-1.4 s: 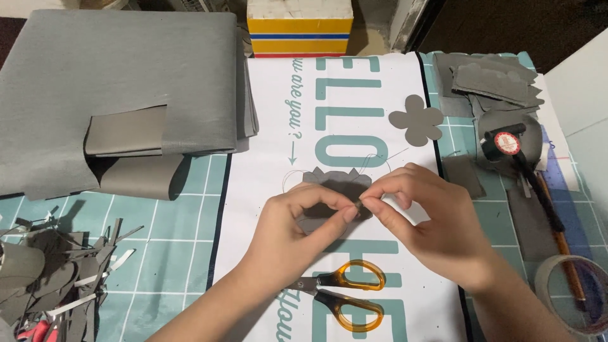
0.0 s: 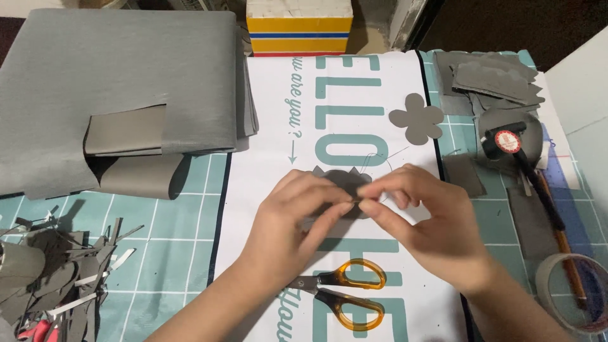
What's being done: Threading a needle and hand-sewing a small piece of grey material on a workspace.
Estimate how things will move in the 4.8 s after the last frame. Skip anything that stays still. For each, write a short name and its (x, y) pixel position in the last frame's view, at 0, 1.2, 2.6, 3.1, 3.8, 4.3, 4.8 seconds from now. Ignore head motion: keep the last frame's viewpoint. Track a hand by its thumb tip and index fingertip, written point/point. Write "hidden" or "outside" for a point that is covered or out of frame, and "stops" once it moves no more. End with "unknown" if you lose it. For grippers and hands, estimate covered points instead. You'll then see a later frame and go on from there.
thin grey thread with sewing needle: (356, 199) (360, 205) (356, 202) (354, 203) (356, 205) (357, 214) (358, 214)
left hand: (348, 205)/(350, 203) (353, 213)/(354, 210) (348, 209)/(351, 204) (346, 210)/(351, 202) (336, 212)/(345, 209) (347, 210)/(352, 218) (353, 215)/(355, 222)
right hand: (366, 204)/(363, 198) (367, 212)/(373, 209) (361, 208)/(362, 207) stops

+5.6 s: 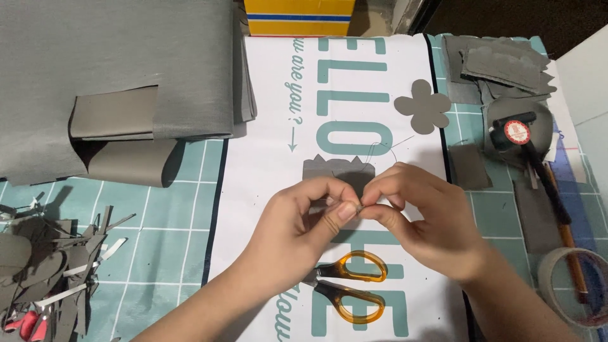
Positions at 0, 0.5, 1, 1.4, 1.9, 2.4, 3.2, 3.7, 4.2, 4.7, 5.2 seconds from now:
thin grey thread with sewing needle: (360, 209) (362, 202) (361, 202) (364, 201) (362, 200) (365, 203) (367, 204) (364, 206) (364, 210) (367, 217) (373, 218)
left hand: (353, 203)/(357, 213) (351, 200)/(356, 205) (352, 200)/(356, 205) (354, 201)/(357, 205) (351, 199)/(355, 203) (356, 204)/(362, 211) (353, 202)/(361, 209) (349, 203)/(356, 211) (350, 205)/(359, 211) (354, 215)/(361, 218) (368, 222)/(371, 221)
right hand: (363, 205)/(368, 204) (369, 204)/(369, 203) (363, 208)/(372, 210) (361, 210)/(376, 210) (368, 208)/(368, 198) (371, 207)/(370, 208) (374, 207)/(371, 208) (371, 208)/(372, 208) (372, 213)/(370, 210) (373, 222)/(378, 220) (379, 226)/(385, 214)

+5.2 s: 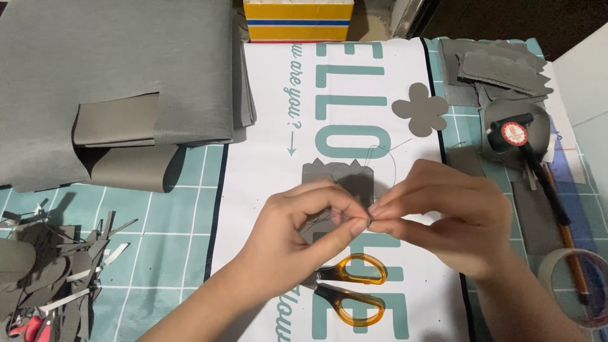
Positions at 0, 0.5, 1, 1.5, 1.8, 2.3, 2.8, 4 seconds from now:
thin grey thread with sewing needle: (370, 219) (361, 213) (364, 207) (367, 211) (368, 210) (369, 210) (366, 208) (362, 211)
left hand: (364, 224)/(367, 223) (355, 214)/(358, 218) (352, 208)/(355, 213) (358, 212)/(361, 215) (360, 215)/(359, 216) (361, 215)/(362, 213) (354, 210)/(356, 207) (346, 204)/(349, 208)
right hand: (376, 227)/(381, 216) (367, 216)/(367, 213) (393, 201)/(385, 203) (367, 221)/(375, 217) (370, 225)/(388, 207) (370, 218)/(384, 211) (374, 213)/(381, 215) (371, 209)/(378, 219)

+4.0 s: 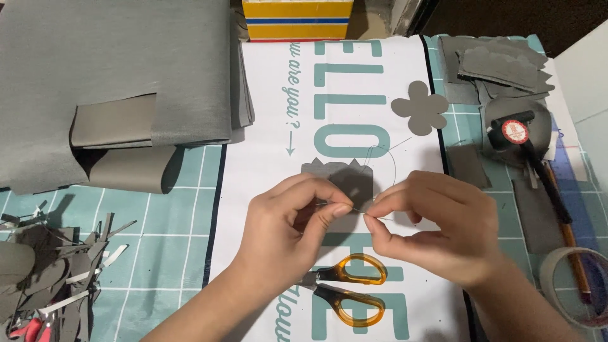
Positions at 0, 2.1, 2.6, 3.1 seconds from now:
thin grey thread with sewing needle: (359, 211) (443, 177) (446, 180) (397, 226)
left hand: (343, 204)/(346, 208) (318, 176)/(325, 171) (317, 178)/(322, 173) (321, 181)/(324, 182)

